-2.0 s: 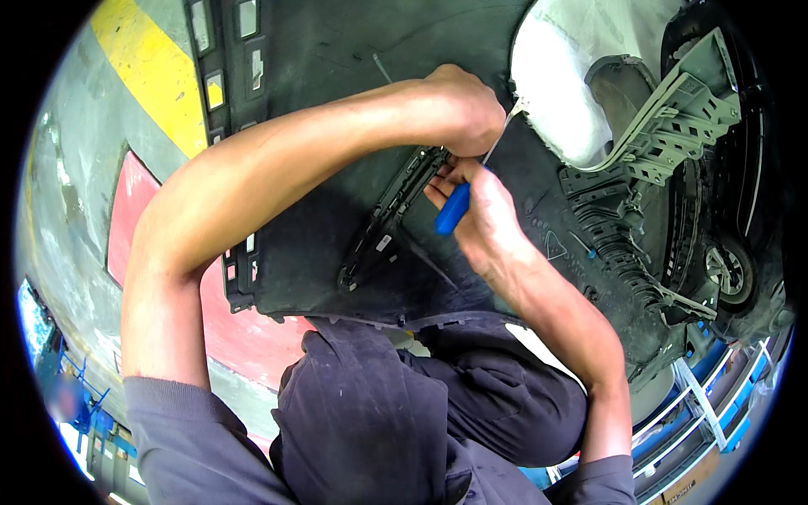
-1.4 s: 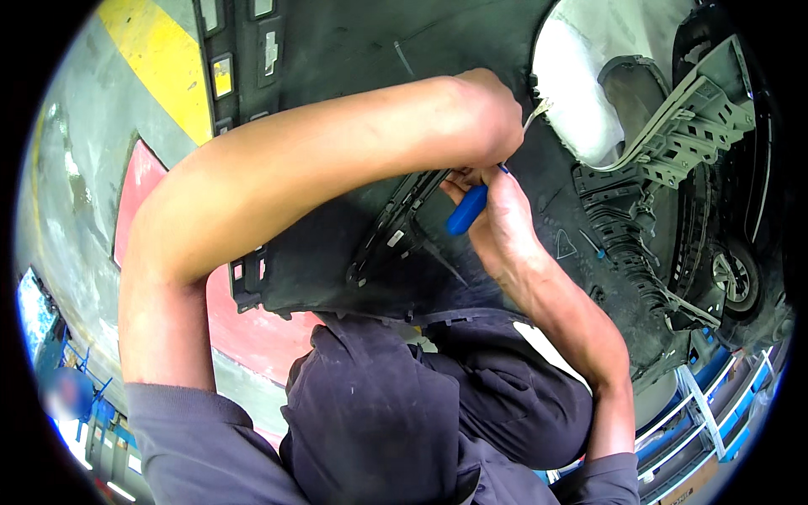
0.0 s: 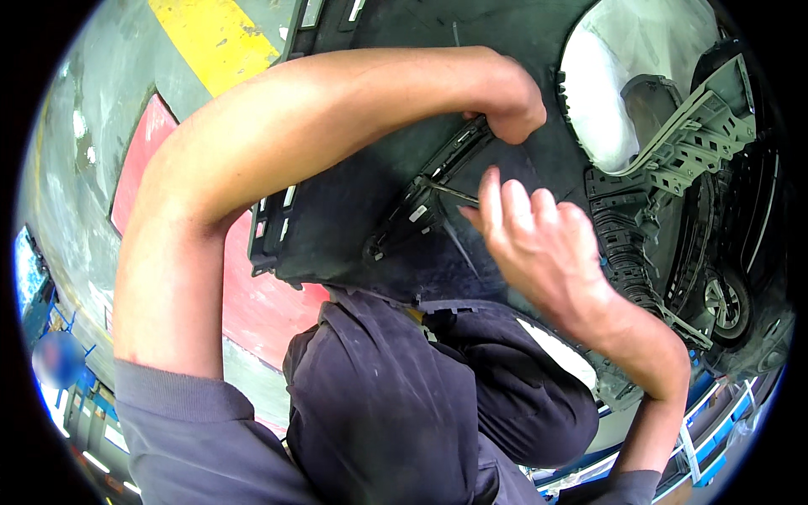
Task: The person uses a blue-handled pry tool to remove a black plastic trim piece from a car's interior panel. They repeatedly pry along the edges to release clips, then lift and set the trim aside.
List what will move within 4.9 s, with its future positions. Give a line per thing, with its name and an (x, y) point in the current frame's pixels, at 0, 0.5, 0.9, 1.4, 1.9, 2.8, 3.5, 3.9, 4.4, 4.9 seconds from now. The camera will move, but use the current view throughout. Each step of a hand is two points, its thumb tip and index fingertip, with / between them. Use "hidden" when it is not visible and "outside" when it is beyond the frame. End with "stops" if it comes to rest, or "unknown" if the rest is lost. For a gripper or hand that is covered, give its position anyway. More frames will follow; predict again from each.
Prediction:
blue-handled pry tool: (477, 202) (449, 195) (479, 204) (557, 253) (494, 250) (484, 268) (469, 281) (470, 279) (477, 265) (459, 269)
black plastic trim piece: (425, 186) (425, 187) (422, 192) (431, 189) (432, 195) (435, 205) (428, 212) stops
left hand: (507, 124)/(493, 123) (514, 132)/(507, 129) (506, 145)/(497, 139) (533, 142)/(524, 135) (507, 162)/(485, 146) (525, 145)/(500, 118) (516, 142)/(490, 111) (518, 148)/(490, 117) (526, 153)/(497, 132) (517, 154)/(494, 144)
right hand: (478, 216)/(503, 177) (452, 205)/(485, 211) (472, 217)/(507, 221) (545, 276)/(584, 270) (492, 266)/(507, 257) (499, 272)/(487, 296) (482, 292)/(469, 301) (476, 300)/(490, 293) (487, 288)/(503, 279) (492, 303)/(492, 285)

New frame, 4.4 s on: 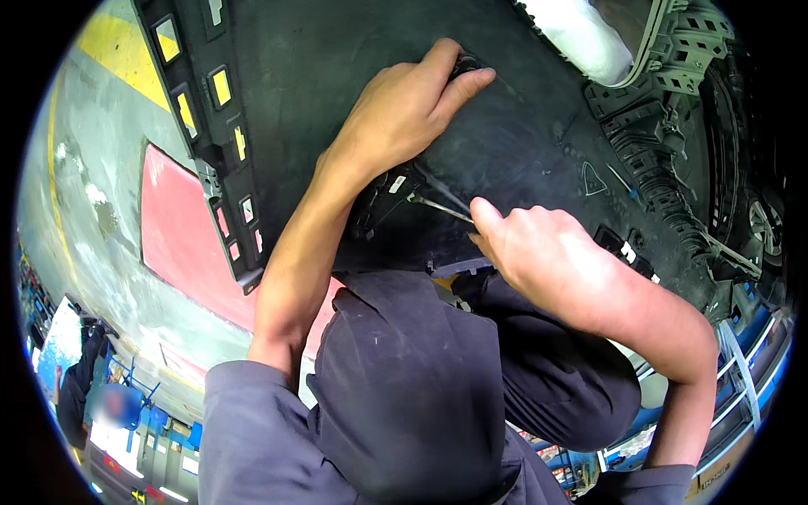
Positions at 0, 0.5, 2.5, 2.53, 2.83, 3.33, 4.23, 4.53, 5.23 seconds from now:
blue-handled pry tool: (467, 220) (453, 227) (425, 255) (426, 254) (435, 248) (426, 244) (409, 267) (394, 270) (411, 240)
black plastic trim piece: (401, 174) (399, 175) (398, 162) (400, 161) (407, 136) (400, 125) stops
large black car bumper panel: (568, 177) (568, 177) (556, 188) (557, 190) (559, 182) stops
left hand: (486, 80)/(452, 67) (473, 83)/(453, 81) (483, 68)/(470, 103) (485, 67)/(472, 101) (496, 38)/(483, 71) (503, 27)/(485, 61) (505, 25)/(482, 56) (510, 22)/(487, 51) (508, 28)/(484, 54)
right hand: (484, 243)/(502, 230) (499, 259)/(494, 238) (428, 260)/(447, 290) (429, 258)/(445, 290) (434, 239)/(442, 278) (428, 228)/(430, 270) (405, 248)/(402, 287) (393, 253)/(382, 290) (405, 249)/(426, 262)

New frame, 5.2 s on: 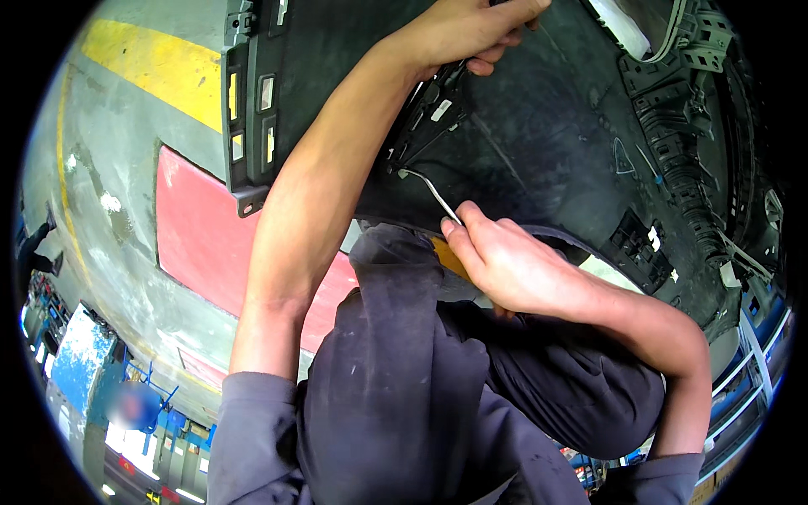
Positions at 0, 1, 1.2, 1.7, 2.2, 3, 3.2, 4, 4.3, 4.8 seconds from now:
blue-handled pry tool: (454, 220) (458, 217) (460, 214) (550, 227) (606, 170) (649, 173) (663, 182) hidden (742, 74) (707, 237)
black plastic trim piece: (442, 91) (454, 69) (447, 62) (460, 48) (371, 103) (526, 73) (548, 90) hidden hidden hidden
large black car bumper panel: (596, 162) (597, 161) (597, 160) (606, 149) (606, 149) (606, 149) (606, 149) (606, 149) (608, 147) (609, 156)
left hand: outside/(525, 23) (523, 33)/(495, 63) (516, 39)/(490, 69) outside/(516, 41) outside outside (580, 3)/(568, 15) outside (510, 135)/(519, 117) (376, 210)/(383, 215)
right hand: (449, 229)/(470, 245) (463, 237)/(492, 234) (467, 232)/(493, 229) (555, 260)/(564, 242) (583, 190)/(577, 202) (645, 188)/(620, 150) (655, 185)/(644, 162) unknown

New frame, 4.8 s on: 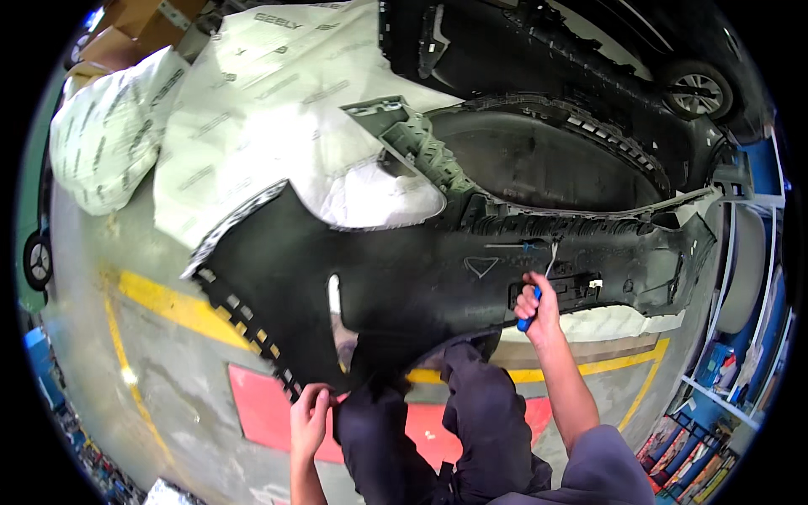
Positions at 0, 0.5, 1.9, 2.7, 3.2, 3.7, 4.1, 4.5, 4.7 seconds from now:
blue-handled pry tool: (540, 288) (563, 476) (676, 463) (684, 313) (677, 309) (677, 318) (695, 287) (708, 290) (700, 286)
large black car bumper panel: (467, 275) (477, 236) (477, 236) (477, 236) (477, 236) (651, 272) stops
left hand: (326, 392)/(332, 390) (331, 470)/(336, 470) (675, 402)/(663, 405) (659, 286)/(655, 282) (668, 276)/(665, 269) (677, 258)/(675, 247) (678, 273)/(677, 263) stops
right hand: (535, 273)/(525, 279) (550, 473)/(548, 476) (672, 466)/(671, 469) (684, 313)/(680, 311) (677, 311)/(672, 310) (677, 320)/(673, 319) (695, 294)/(695, 287) stops

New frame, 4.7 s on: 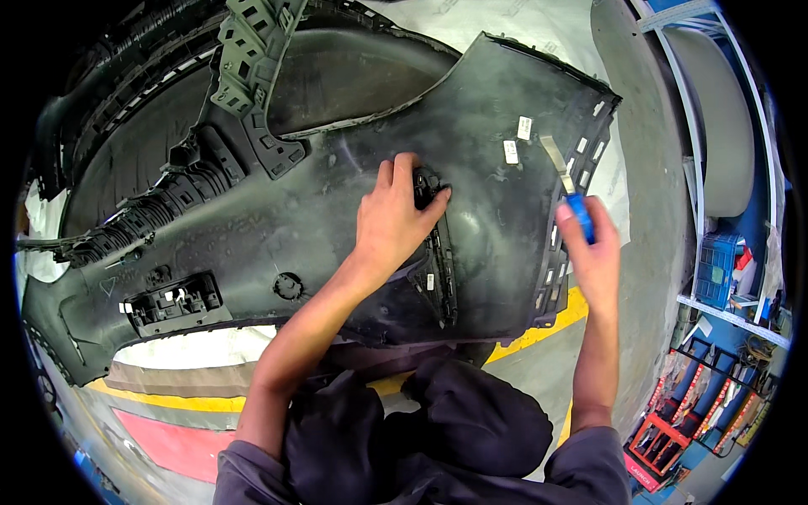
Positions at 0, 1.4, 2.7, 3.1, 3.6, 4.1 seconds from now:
blue-handled pry tool: (571, 192) (487, 249) (482, 236) (475, 226) (459, 213) (461, 206)
large black car bumper panel: (263, 237) (285, 243) stops
left hand: (444, 194)/(409, 165) (456, 255)/(422, 246) (461, 257)/(427, 238) (458, 259)/(426, 236) (459, 258)/(426, 237) (456, 244)/(422, 236)
right hand: (564, 207)/(569, 217) (504, 251)/(508, 266) (492, 247)/(512, 252) (488, 236)/(521, 239) (468, 231)/(504, 230) (475, 214)/(515, 216)

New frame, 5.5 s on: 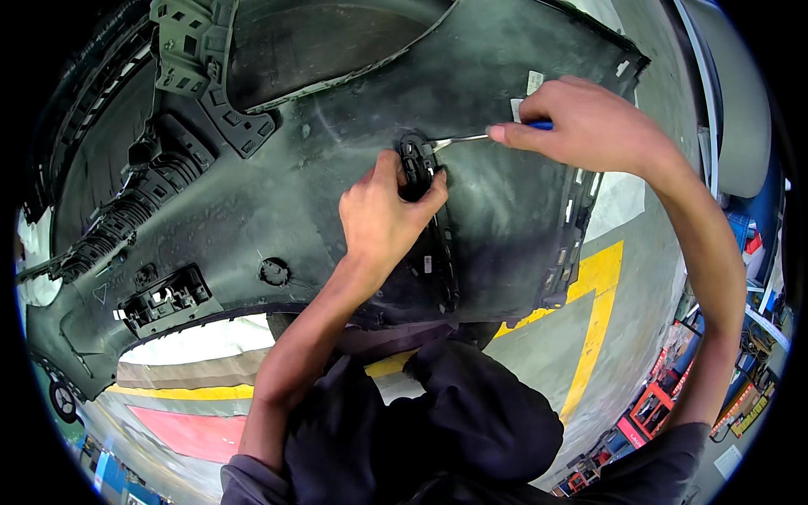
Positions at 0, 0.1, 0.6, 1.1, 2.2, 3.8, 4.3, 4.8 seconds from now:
blue-handled pry tool: (497, 134) (504, 135) (505, 134) (496, 148) (513, 182) (512, 231) (516, 298) (507, 306)
large black car bumper panel: (259, 215) (257, 215) (264, 212) (258, 217) (266, 218) (277, 219) (284, 223) (290, 225)
left hand: (437, 178)/(399, 184) (438, 179)/(400, 186) (439, 180)/(403, 186) (437, 181)/(396, 190) (404, 210)/(400, 202) (410, 245)/(411, 226) (407, 240)/(408, 227) (402, 232)/(408, 230)
right hand: (502, 135)/(552, 143) (507, 143)/(551, 139) (516, 148)/(542, 136) (507, 152)/(559, 151) (525, 201)/(558, 190) (521, 250)/(547, 243) (522, 314)/(548, 317) (510, 320)/(536, 319)

